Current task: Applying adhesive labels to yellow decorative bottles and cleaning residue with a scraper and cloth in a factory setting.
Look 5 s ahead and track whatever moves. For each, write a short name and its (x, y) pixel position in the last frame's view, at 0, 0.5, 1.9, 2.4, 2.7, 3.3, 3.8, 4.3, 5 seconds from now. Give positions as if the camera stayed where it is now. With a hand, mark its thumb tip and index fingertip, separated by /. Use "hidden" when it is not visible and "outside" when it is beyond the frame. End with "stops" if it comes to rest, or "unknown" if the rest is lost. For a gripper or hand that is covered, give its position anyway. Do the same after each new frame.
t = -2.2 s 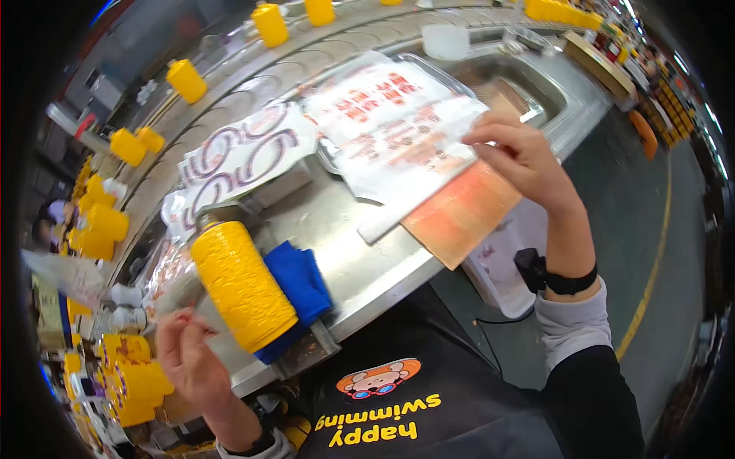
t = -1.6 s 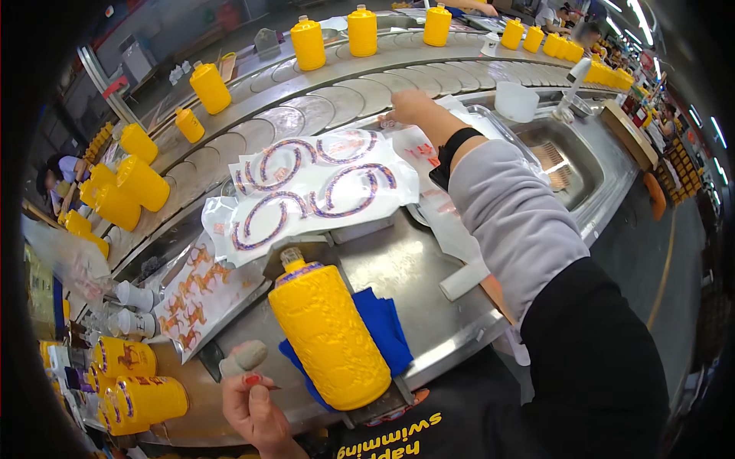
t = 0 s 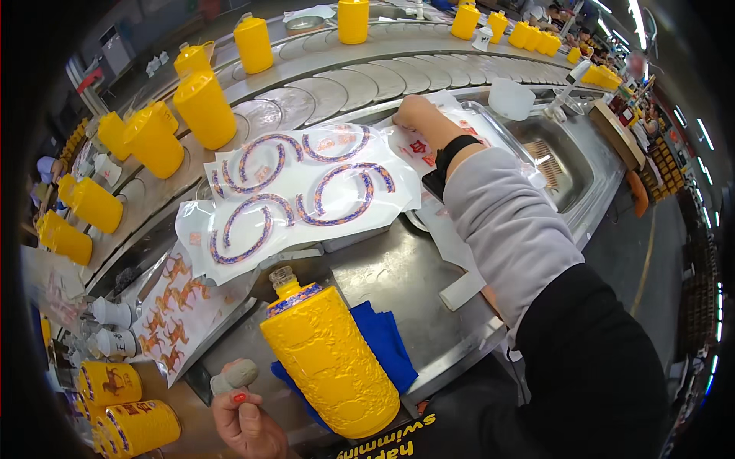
red scraper: hidden hidden (504, 342) (483, 149) (486, 169) (496, 257) (334, 292) (333, 290) (377, 334)
red Chinese character decal: (416, 148) (456, 123) hidden (452, 211) (420, 168) (405, 311) (326, 350) (327, 349) (321, 348)
small red oval sticker: (239, 398) (227, 405) (464, 362) hidden hidden hidden hidden hidden hidden
left hand: (240, 405)/(239, 394) (231, 416)/(228, 404) (460, 375)/(460, 368) (382, 410)/(383, 402) (312, 421)/(283, 396) (347, 448)/(275, 358) (338, 379)/(276, 333) (334, 375)/(275, 330) (323, 377)/(266, 325)
right hand: (395, 118)/(408, 117) (422, 108)/(424, 110) (473, 375)/(475, 356) (446, 173)/(463, 171) (405, 159)/(413, 152) (426, 285)/(454, 267) (308, 315)/(321, 304) (306, 313)/(320, 299) (356, 358)/(335, 281)

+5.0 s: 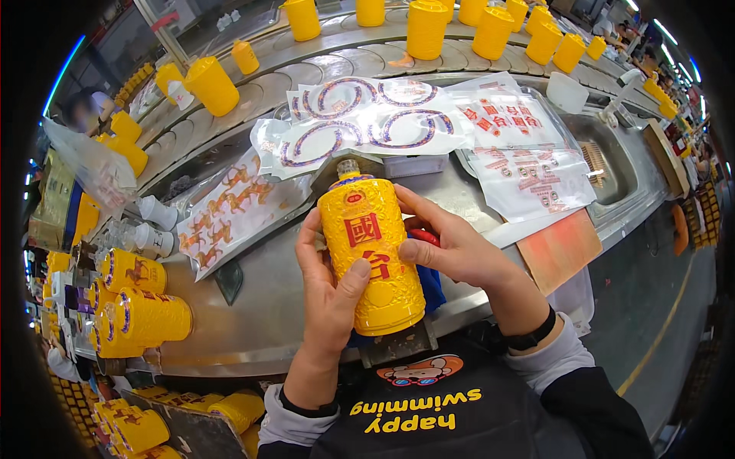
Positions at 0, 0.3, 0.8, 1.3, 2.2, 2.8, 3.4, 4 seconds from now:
red scraper: (424, 239) (424, 240) (421, 237) (422, 239) (419, 211) (349, 156) hidden hidden
right hand: (402, 248)/(396, 189) (404, 245)/(393, 195) (400, 250)/(392, 191) (399, 251)/(394, 192) (394, 258)/(367, 205) (358, 180)/(363, 160) (418, 227)/(370, 198) (411, 226)/(365, 199)

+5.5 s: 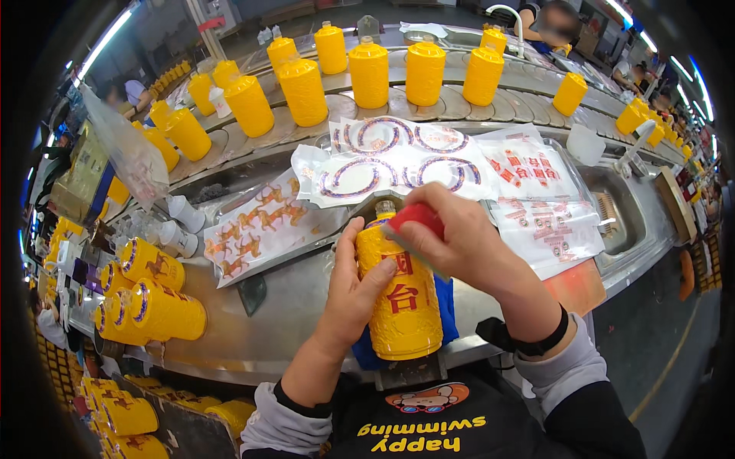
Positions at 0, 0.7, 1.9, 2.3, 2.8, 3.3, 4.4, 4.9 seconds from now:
red scraper: (416, 223) (459, 238) (401, 301) (437, 224) hidden hidden (557, 278) hidden
red Chinese character decal: (400, 279) (400, 281) (396, 276) (388, 275) (375, 279) (374, 283) (397, 278) (396, 281)
round emblem decal with fine text: hidden hidden hidden hidden hidden (555, 220) hidden (395, 315)
left hand: (390, 262)/(367, 224) (400, 296)/(381, 235) (416, 362)/(360, 301) (414, 348)/(370, 287) (406, 355)/(345, 295) (408, 361)/(341, 297) (373, 357)/(386, 333) (393, 330)/(387, 322)
right hand: (411, 229)/(416, 207) (450, 230)/(454, 213) (417, 309)/(417, 298) (432, 236)/(436, 219) (582, 216)/(570, 199) (571, 219)/(568, 212) (539, 261)/(537, 249) (441, 338)/(434, 312)

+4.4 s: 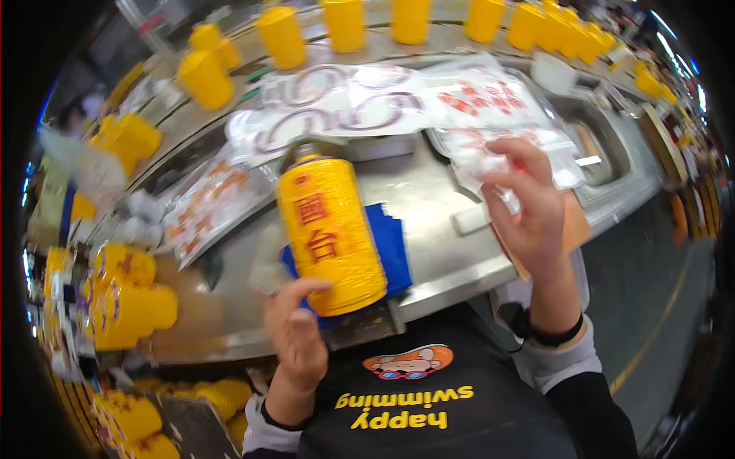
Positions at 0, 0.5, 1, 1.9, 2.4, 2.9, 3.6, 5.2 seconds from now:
red scraper: (517, 207) hidden hidden (417, 180) hidden hidden (397, 252) (395, 254)
round emblem decal with fine text: hidden (326, 266) (442, 123) (394, 236) (339, 271) stops
left hand: (299, 316)/(325, 288) (326, 283)/(320, 275) (311, 282)/(306, 271) (285, 282)/(281, 249) (328, 284)/(295, 244) (327, 283)/(298, 246) (325, 289)/(297, 244) (320, 288)/(298, 244)
right hand: (493, 188)/(484, 173) (376, 287)/(353, 258) (450, 125)/(459, 119) (404, 240)/(414, 232) (354, 269)/(363, 257) (351, 265)/(368, 247) (367, 280)/(382, 252) (367, 284)/(381, 248)

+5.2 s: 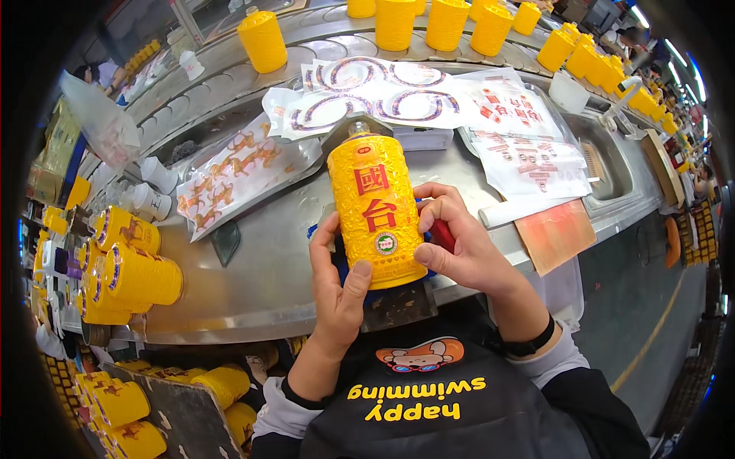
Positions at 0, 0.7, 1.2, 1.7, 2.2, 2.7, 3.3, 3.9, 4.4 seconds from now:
yellow embossed bottle: (377, 210) (379, 209) (375, 209) (374, 206) (377, 210) (375, 209) (376, 211) (364, 212) (355, 212)
red scraper: (441, 234) (435, 244) (425, 252) (433, 250) (422, 215) (406, 273) (475, 233) hidden hidden
red Chinese character decal: (374, 195) (377, 196) (374, 194) (377, 192) (378, 194) (386, 191) (366, 193) (339, 196) hidden
round emblem decal with fine text: (386, 243) (387, 246) (384, 243) (388, 240) (391, 242) (400, 237) (373, 240) (342, 245) hidden
left hand: (365, 262)/(340, 218) (366, 261)/(338, 216) (372, 259)/(339, 214) (413, 305)/(404, 271) (386, 281)/(335, 240) (387, 281)/(337, 237) (375, 283)/(332, 240) (354, 279)/(315, 232) unknown
right hand: (412, 261)/(426, 228) (430, 237)/(436, 209) (426, 245)/(432, 220) (427, 242)/(433, 220) (417, 236)/(414, 213) (414, 304)/(401, 298) (481, 235)/(480, 217) (543, 218)/(537, 205) (501, 249)/(492, 225)

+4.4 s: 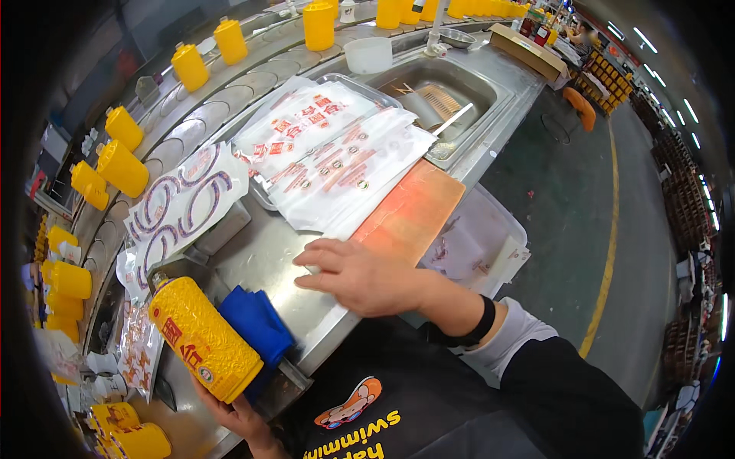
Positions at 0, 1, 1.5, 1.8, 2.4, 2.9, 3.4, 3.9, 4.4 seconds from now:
yellow embossed bottle: (203, 339) (196, 345) (183, 320) (184, 314) (193, 321) (202, 327) stops
right hand: (339, 289)/(309, 278) (440, 96)/(446, 98) (454, 103)/(454, 103) (449, 107)/(452, 107) (456, 115)/(457, 116) (439, 101)/(441, 102) (442, 41)/(441, 46) (508, 59)/(488, 53) (423, 21)/(406, 25)

